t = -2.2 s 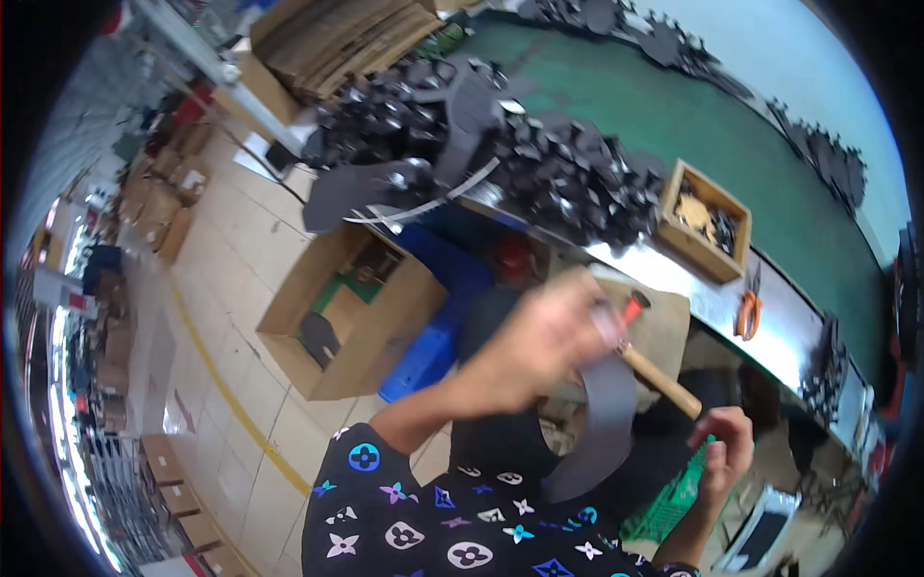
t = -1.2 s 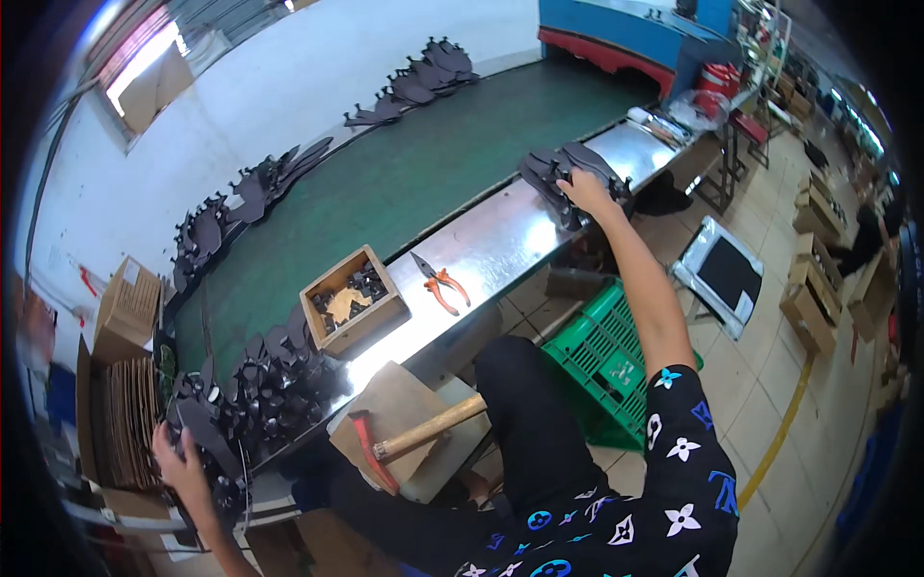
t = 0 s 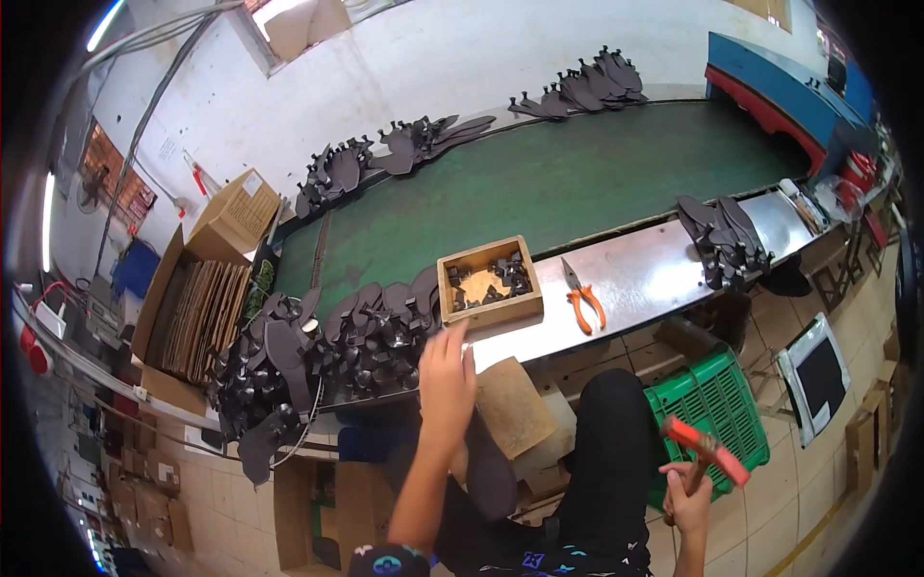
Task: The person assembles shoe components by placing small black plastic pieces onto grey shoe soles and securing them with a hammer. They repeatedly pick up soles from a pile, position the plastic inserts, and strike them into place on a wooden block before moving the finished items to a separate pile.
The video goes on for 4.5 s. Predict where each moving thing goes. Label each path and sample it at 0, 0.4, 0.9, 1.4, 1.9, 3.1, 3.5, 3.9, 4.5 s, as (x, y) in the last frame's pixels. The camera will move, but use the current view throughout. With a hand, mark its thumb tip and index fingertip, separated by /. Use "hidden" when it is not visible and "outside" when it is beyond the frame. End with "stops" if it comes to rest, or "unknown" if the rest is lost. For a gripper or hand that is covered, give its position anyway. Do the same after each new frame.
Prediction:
red-headed hammer with wooden handle: (699, 464) (639, 434) (611, 398) (568, 410) (548, 405) (460, 396) (500, 413) (493, 418) (640, 437)
small black heel tip: hidden hidden (545, 429) (511, 462) (499, 462) hidden (473, 402) stops
left hand: (474, 350)/(460, 325) (481, 272)/(478, 264) (526, 444)/(535, 442) (507, 465)/(497, 444) (499, 467)/(481, 448) (475, 408)/(467, 394) (471, 411)/(470, 392) (471, 410)/(462, 386) (486, 419)/(437, 373)
right hand: (668, 473)/(662, 472) (612, 443)/(612, 423) (562, 439)/(548, 412) (516, 472)/(517, 455) (502, 466)/(500, 451) (485, 406)/(477, 393) (502, 443)/(505, 427) (504, 449)/(511, 435) (532, 448)/(530, 444)

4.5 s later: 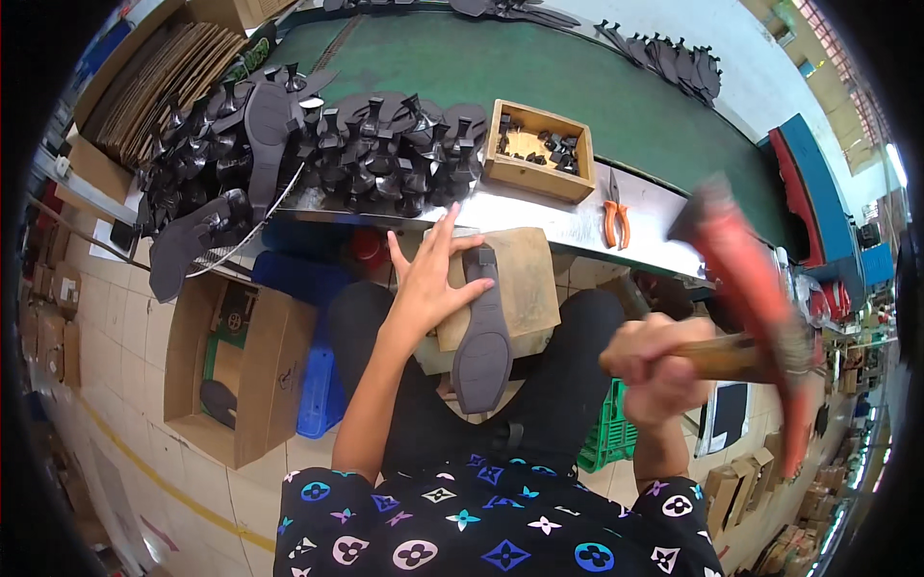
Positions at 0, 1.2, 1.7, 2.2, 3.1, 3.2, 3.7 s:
red-headed hammer with wooden handle: (729, 356) (510, 303) stops
grey heeled shoe sole: (484, 332) (521, 465) (536, 478) (480, 382) (148, 202) (146, 194) (154, 219)
small black heel tip: (487, 257) (535, 405) (551, 421) (403, 293) hidden hidden hidden
left hand: (489, 286)/(457, 214) (540, 424)/(544, 442) (550, 439)/(552, 463) (414, 307)/(424, 305) (154, 217)/(146, 228) (153, 211)/(143, 225) (165, 217)/(131, 236)
right hand: (610, 333)/(599, 329) (569, 387)/(507, 402) (595, 404)/(529, 432) (577, 345)/(545, 331) (596, 317)/(577, 317) (600, 318)/(582, 317) (712, 261)/(727, 259)

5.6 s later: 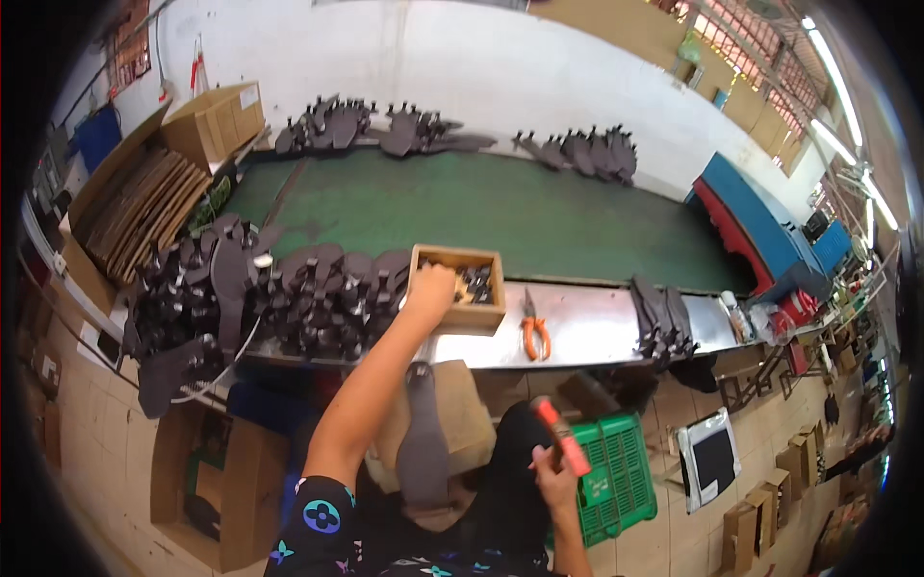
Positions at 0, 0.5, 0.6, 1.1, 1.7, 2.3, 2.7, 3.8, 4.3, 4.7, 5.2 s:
red-headed hammer with wooden handle: (559, 447) (582, 396) (582, 385) (567, 408) (517, 379) (515, 393) (495, 365) (434, 378) (457, 396) (563, 432) (473, 410)
grey heeled shoe sole: (423, 437) (423, 437) (423, 437) (423, 437) (423, 437) (423, 437) (424, 433) (436, 448) stops
small black heel tip: hidden (484, 324) (493, 357) (493, 421) (468, 407) (453, 422) (454, 384) hidden hidden (424, 387) (434, 419)
left hand: (447, 285)/(447, 283) (477, 318)/(478, 316) (481, 354)/(481, 349) (484, 423)/(483, 400) (435, 400)/(425, 365) (449, 430)/(448, 419) (429, 383)/(414, 360) (425, 397)/(422, 380) (422, 399)/(427, 379) (431, 412)/(395, 350) (435, 418)/(417, 370)
right hand: (535, 452)/(538, 463) (538, 413)/(537, 392) (529, 403)/(527, 386) (495, 435)/(500, 416) (469, 417)/(474, 403) (465, 429)/(461, 419) (454, 393)/(460, 382) (442, 393)/(443, 380) (464, 425)/(468, 420) (496, 447)/(495, 435) (478, 434)/(478, 416)

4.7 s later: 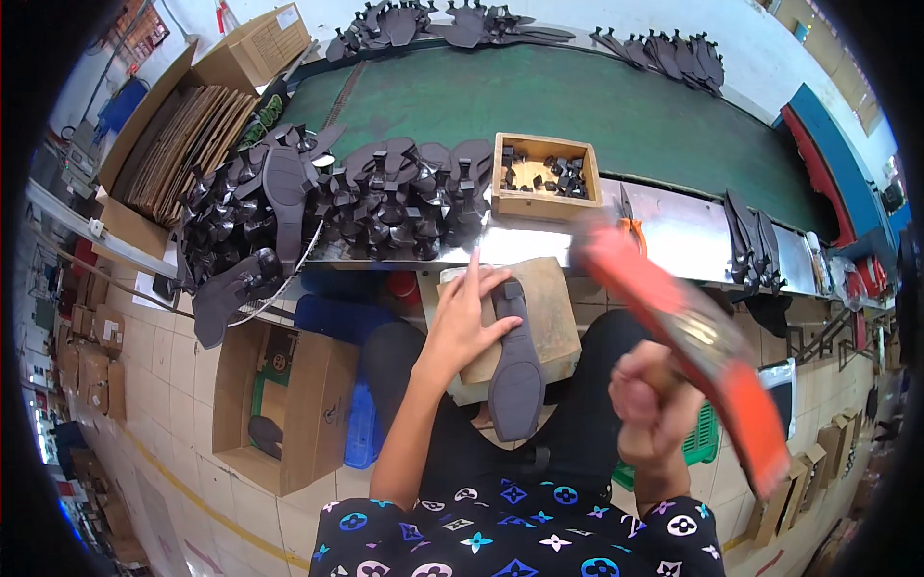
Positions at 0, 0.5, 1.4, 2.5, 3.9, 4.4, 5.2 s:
red-headed hammer with wooden handle: (671, 361) (568, 320) (538, 339) stops
grey heeled shoe sole: (515, 361) (518, 362) (535, 472) (332, 239) hidden hidden hidden
grey heeled shoe sole: hidden hidden hidden hidden (756, 239) (758, 243) (713, 213)
small black heel tip: (511, 290) (523, 329) (554, 436) (280, 258) hidden hidden hidden
bunch of grey heeled soles: (752, 242) (752, 242) (752, 242) (752, 242) (752, 242) (748, 245) (682, 208)
left hand: (517, 319)/(480, 247) (521, 326)/(504, 271) (558, 453)/(576, 470) (298, 249)/(302, 244) (329, 248)/(330, 219) (437, 294)/(452, 272) (426, 309)/(438, 288)
right hand: (598, 371)/(597, 355) (572, 350)/(573, 328) (580, 426)/(530, 441) (575, 328)/(561, 297) (753, 243)/(766, 250) (740, 270)/(746, 254) (738, 224)/(735, 219)

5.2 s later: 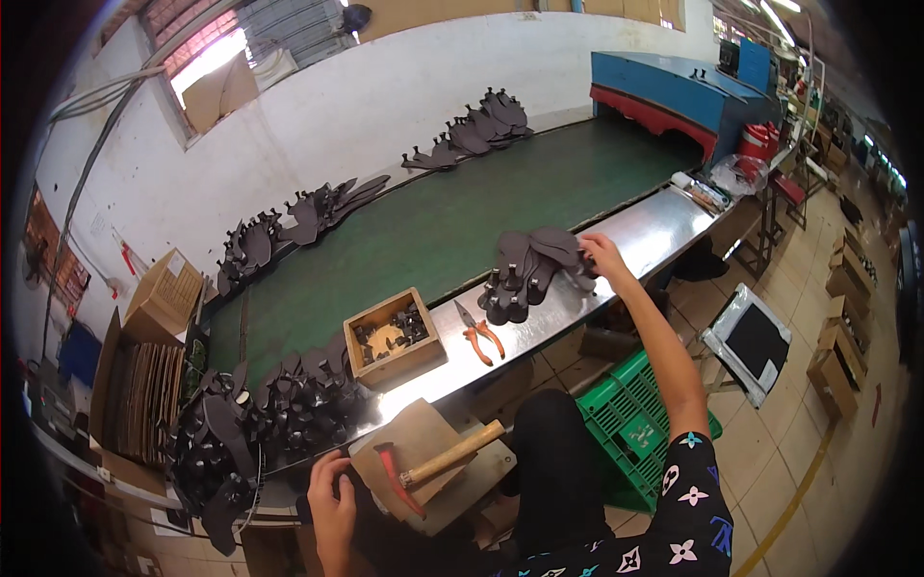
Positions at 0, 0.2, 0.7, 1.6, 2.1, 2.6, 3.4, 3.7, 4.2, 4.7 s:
red-headed hammer with wooden handle: (437, 463) (437, 463) (437, 463) (575, 433) (582, 435) (503, 431) (452, 436) (410, 400) (394, 435) (393, 449)
grey heeled shoe sole: (563, 250) (569, 220) (585, 172) (431, 486) (430, 477) (430, 477) (430, 477) (447, 471) (456, 478) (456, 480)
small black heel tip: hidden hidden hidden hidden hidden (444, 461) (428, 473) (403, 422) (407, 427) (411, 432)
left hand: (346, 476)/(346, 459) (340, 474)/(337, 456) (367, 472)/(339, 438) (393, 440)/(351, 420) (393, 338)/(393, 337) (441, 476)/(443, 470) (409, 477)/(399, 461) (407, 436)/(392, 420) (414, 442)/(404, 429) (410, 443)/(406, 427)
right hand: (590, 240)/(588, 236) (597, 223)/(596, 220) (514, 204)/(517, 204) (551, 441)/(566, 443) (563, 441)/(566, 451) (462, 467)/(454, 445) (436, 479)/(436, 466) (416, 429)/(414, 417) (417, 438)/(406, 424) (428, 458)/(419, 433)

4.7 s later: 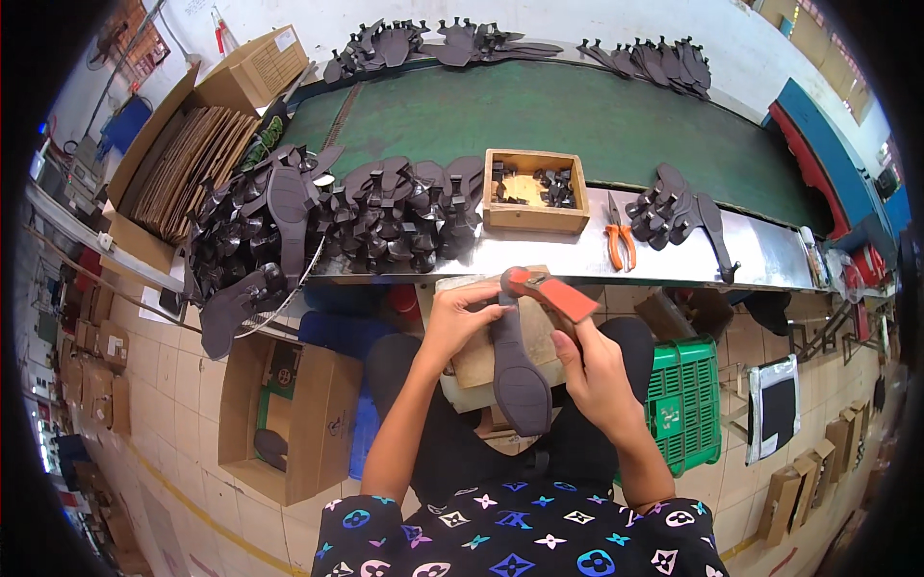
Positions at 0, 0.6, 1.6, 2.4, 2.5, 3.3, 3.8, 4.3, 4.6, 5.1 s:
red-headed hammer with wooden handle: (556, 310) (539, 305) (606, 343) (572, 310) (569, 312) (527, 321) (525, 333) stops
orange-handled pliers: (618, 232) (618, 232) (618, 232) (618, 232) (618, 232) (618, 232) (642, 232) (606, 374) (604, 371) (608, 380)
grey heeled shoe sole: (517, 368) (518, 363) (521, 370) (540, 462) (537, 465) (515, 455) (528, 451) (543, 464) (553, 466) (562, 469)
small black heel tip: (507, 297) hidden (512, 300) (538, 378) (538, 387) (507, 353) (511, 356) (540, 369) (552, 369) (552, 371)
left hand: (501, 308)/(504, 289) (508, 310)/(502, 276) (513, 328)/(510, 288) (535, 399)/(531, 394) (534, 411)/(533, 407) (514, 374)/(521, 367) (515, 374)/(527, 382) (539, 391)/(549, 399) (549, 392)/(560, 401) (551, 390)/(561, 400)
right hand: (557, 336)/(557, 304) (545, 326)/(548, 307) (597, 365)/(599, 333) (575, 321)/(561, 324) (572, 322)/(558, 326) (540, 319)/(541, 299) (637, 237)/(623, 246) (642, 407)/(609, 389) (654, 396)/(619, 382) (662, 413)/(628, 398)

